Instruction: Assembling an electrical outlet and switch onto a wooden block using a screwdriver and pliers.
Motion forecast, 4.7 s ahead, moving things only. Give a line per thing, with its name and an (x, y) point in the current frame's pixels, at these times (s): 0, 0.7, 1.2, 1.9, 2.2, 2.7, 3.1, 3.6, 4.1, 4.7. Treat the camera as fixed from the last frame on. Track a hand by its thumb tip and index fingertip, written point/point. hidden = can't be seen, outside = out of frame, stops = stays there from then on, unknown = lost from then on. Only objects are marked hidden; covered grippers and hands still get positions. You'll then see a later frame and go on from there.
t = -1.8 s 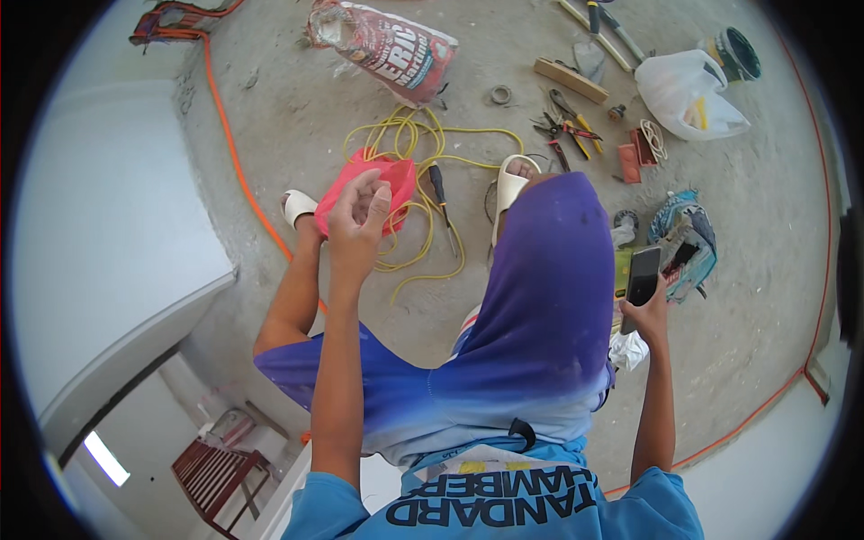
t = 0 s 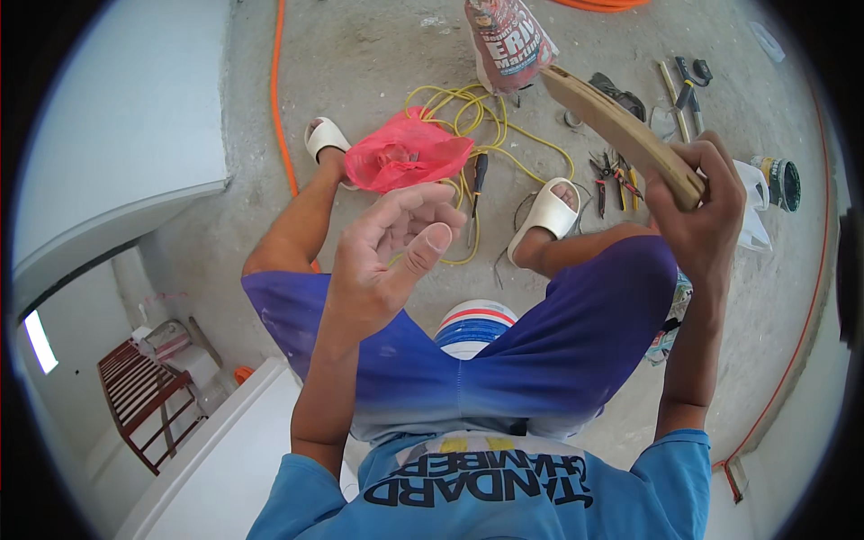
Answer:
black smartphone: hidden hidden hidden hidden (613, 334) (613, 334) (613, 334) (609, 306) (608, 302) (617, 312)
wooden block with black outlet: (622, 131) (278, 367) (259, 367) (305, 348) (367, 391) (502, 422) (481, 424) stops
yellow electrical cable: (468, 124) (468, 124) (451, 218) (436, 124) (451, 164) (496, 156) (520, 161) (519, 142) (517, 130) (507, 125)
left hand: (435, 238)/(438, 184) (238, 386)/(260, 335) (237, 374)/(251, 333) (307, 386)/(298, 316) (387, 431)/(376, 364) (486, 433)/(510, 399) (470, 322)/(478, 303) (479, 324)/(475, 298) (488, 331)/(487, 318) (496, 337)/(495, 324)
right hand: (646, 180)/(661, 163) (527, 226)/(524, 220) (419, 276)/(415, 273) (370, 267)/(368, 254) (413, 382)/(415, 367) (552, 330)/(542, 322) (512, 362)/(521, 335) (590, 313)/(610, 317) (590, 303)/(621, 306) (598, 300)/(635, 300)

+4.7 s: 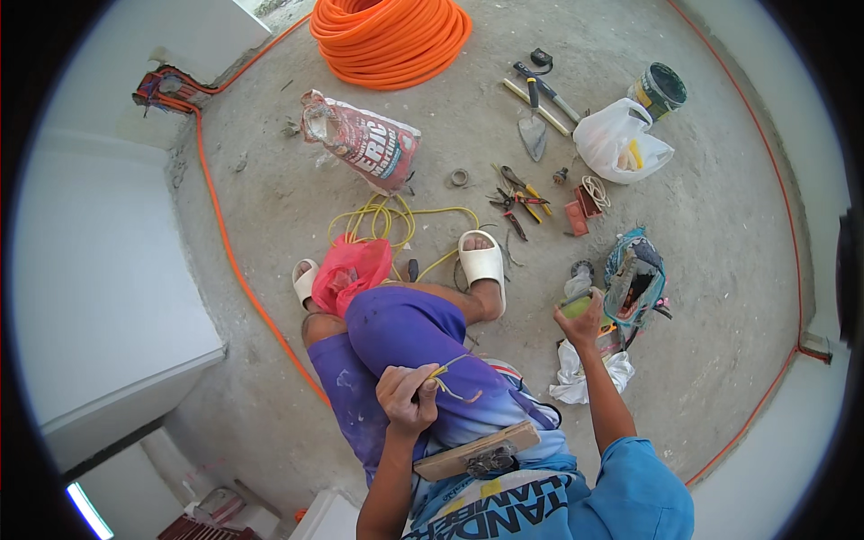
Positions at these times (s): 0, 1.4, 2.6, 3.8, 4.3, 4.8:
black smartphone: (578, 306) (402, 146) (405, 178) stops
wooden block with black outlet: (478, 452) (478, 452) (478, 452) (449, 440) (446, 433) (448, 439)
yellow electrical cable: (379, 221) (360, 209) (341, 296) (328, 345) (308, 375) (308, 377)
left hand: (435, 372)/(433, 364) (462, 421)/(460, 411) (392, 388)/(408, 376) (422, 443)/(430, 437) (431, 448)/(435, 428) (420, 444)/(433, 428)
right hand: (559, 307)/(590, 287) (414, 162)/(413, 123) (450, 400)/(433, 375) (483, 447)/(455, 419) (455, 430)/(450, 428) (442, 463)/(430, 431)

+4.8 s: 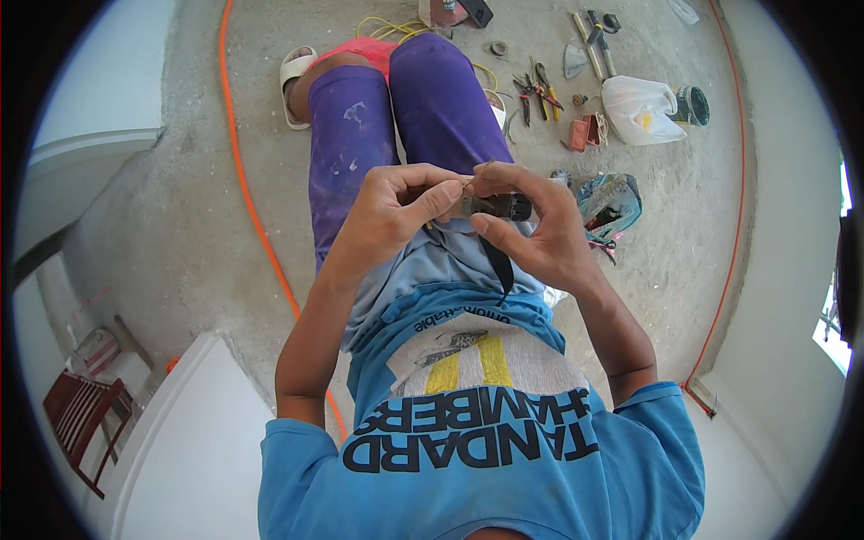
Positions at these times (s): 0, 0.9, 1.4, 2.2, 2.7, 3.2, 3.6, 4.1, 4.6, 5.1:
wooden block with black outlet: (483, 201) (480, 200) (474, 205) (468, 210) (465, 210) (474, 215) (479, 222) (474, 212) stops
yellow electrical cable: (397, 31) (396, 30) (376, 32) (416, 30) (410, 29) (419, 29) (425, 31) (429, 29) (427, 30) (413, 30)
left hand: (458, 187)/(466, 184) (473, 217)/(472, 213) (466, 206)/(462, 208) (466, 232)/(456, 230) (463, 226)/(454, 221) (467, 226)/(463, 225) (467, 230)/(459, 224) (469, 227)/(467, 219) (465, 241)/(478, 228) (469, 240)/(478, 228)
right hand: (479, 219)/(478, 173) (489, 263)/(491, 249) (503, 254)/(511, 203) (496, 233)/(488, 216) (497, 237)/(493, 226) (505, 241)/(501, 228) (506, 253)/(497, 237) (508, 240)/(502, 226) (502, 252)/(507, 230) (491, 259)/(498, 245)

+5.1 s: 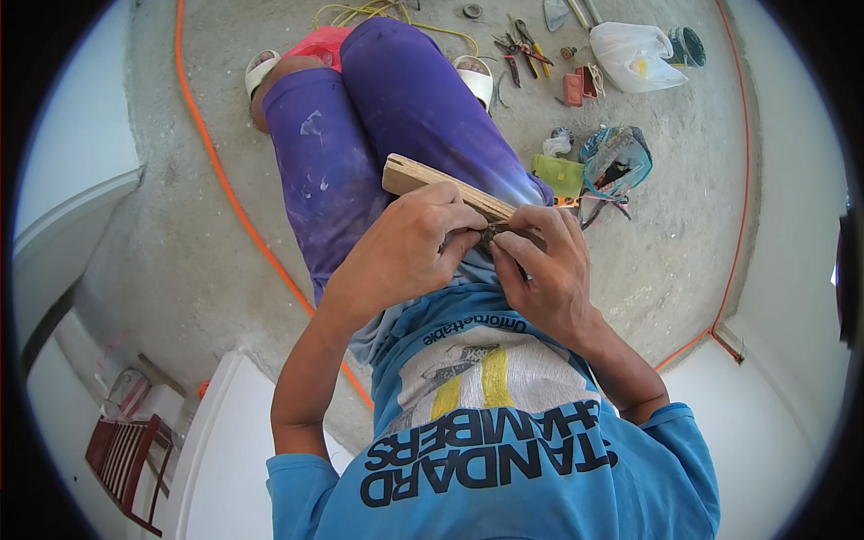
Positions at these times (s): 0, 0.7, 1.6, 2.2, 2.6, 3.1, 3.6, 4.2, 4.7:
wooden block with black outlet: (467, 202) (476, 207) (479, 199) (469, 196) (499, 178) (482, 199) (459, 216) stops
yellow electrical cable: (359, 13) (373, 12) (376, 12) (365, 9) (334, 9) (313, 25) (304, 36) (280, 54) (273, 64)
left hand: (469, 238)/(477, 223) (476, 227)/(476, 220) (482, 211)/(483, 196) (462, 203)/(466, 195) (383, 255)/(392, 234) (400, 201)/(405, 189) (424, 214)/(429, 205) (424, 227)/(435, 205) (445, 253)/(425, 244)
right hand: (497, 254)/(502, 240) (495, 258)/(508, 243) (519, 213)/(521, 206) (524, 236)/(515, 210) (480, 258)/(476, 223) (483, 275)/(486, 251) (481, 200)/(428, 197) (488, 198)/(445, 202) (488, 249)/(473, 236)

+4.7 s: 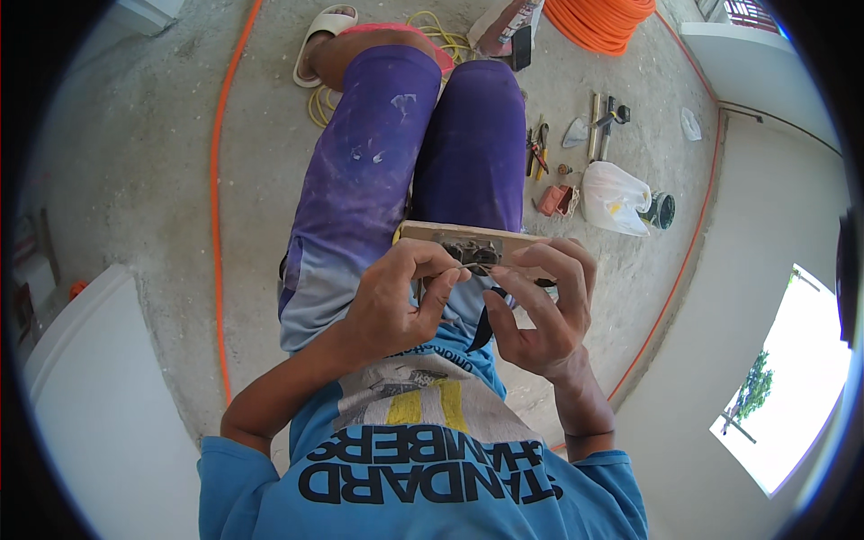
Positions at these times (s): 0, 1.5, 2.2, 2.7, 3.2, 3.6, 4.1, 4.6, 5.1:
yellow electrical cable: (440, 35) (436, 37) (458, 48) (466, 56) (467, 49) (466, 44) (467, 41) (468, 42) (466, 49)
left hand: (454, 276)/(443, 260) (457, 289)/(452, 292) (447, 320)/(439, 317) (437, 316)/(426, 321) (440, 304)/(425, 307) (433, 282)/(430, 291) (421, 288)/(416, 289) (439, 305)/(429, 303) (441, 328)/(426, 329)
right hand: (494, 289)/(505, 272) (485, 290)/(480, 281) (471, 316)/(470, 313) (471, 322)/(458, 308) (491, 313)/(504, 272) (460, 308)/(452, 283) (468, 304)/(473, 265) (461, 305)/(456, 309) (468, 320)/(465, 309)

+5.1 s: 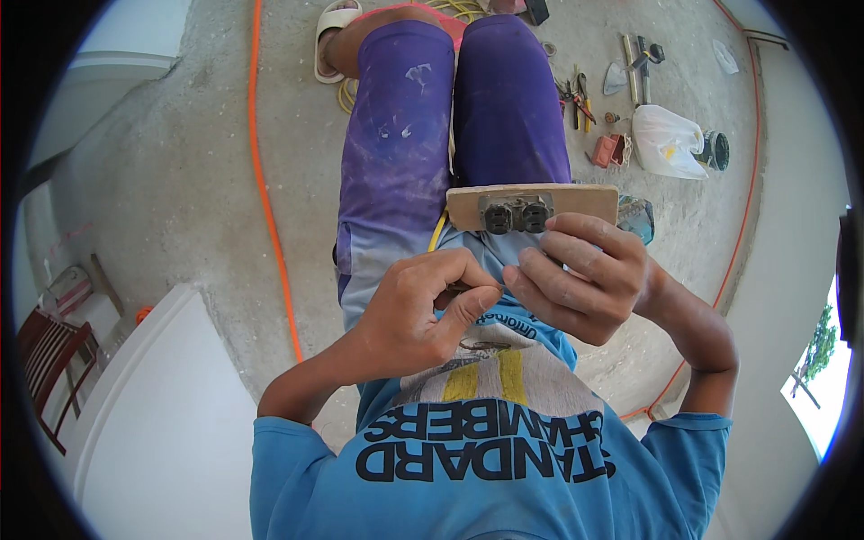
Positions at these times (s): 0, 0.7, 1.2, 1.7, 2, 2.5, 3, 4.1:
yellow electrical cable: (458, 8) (433, 223) (432, 222) (437, 227) (435, 223) (462, 14) (440, 213) (444, 221)
left hand: (495, 294)/(481, 297) (483, 311)/(470, 308) (484, 307)/(471, 303) (485, 307)/(471, 308) (499, 308)/(484, 304) (485, 275)/(481, 281) (476, 271)/(467, 269) (479, 278)/(479, 269)
right hand: (523, 283)/(516, 271) (530, 319)/(529, 250) (601, 286)/(612, 270) (542, 296)/(518, 293) (529, 290)/(532, 273) (517, 285)/(514, 259) (539, 268)/(515, 266) (513, 283)/(532, 242)

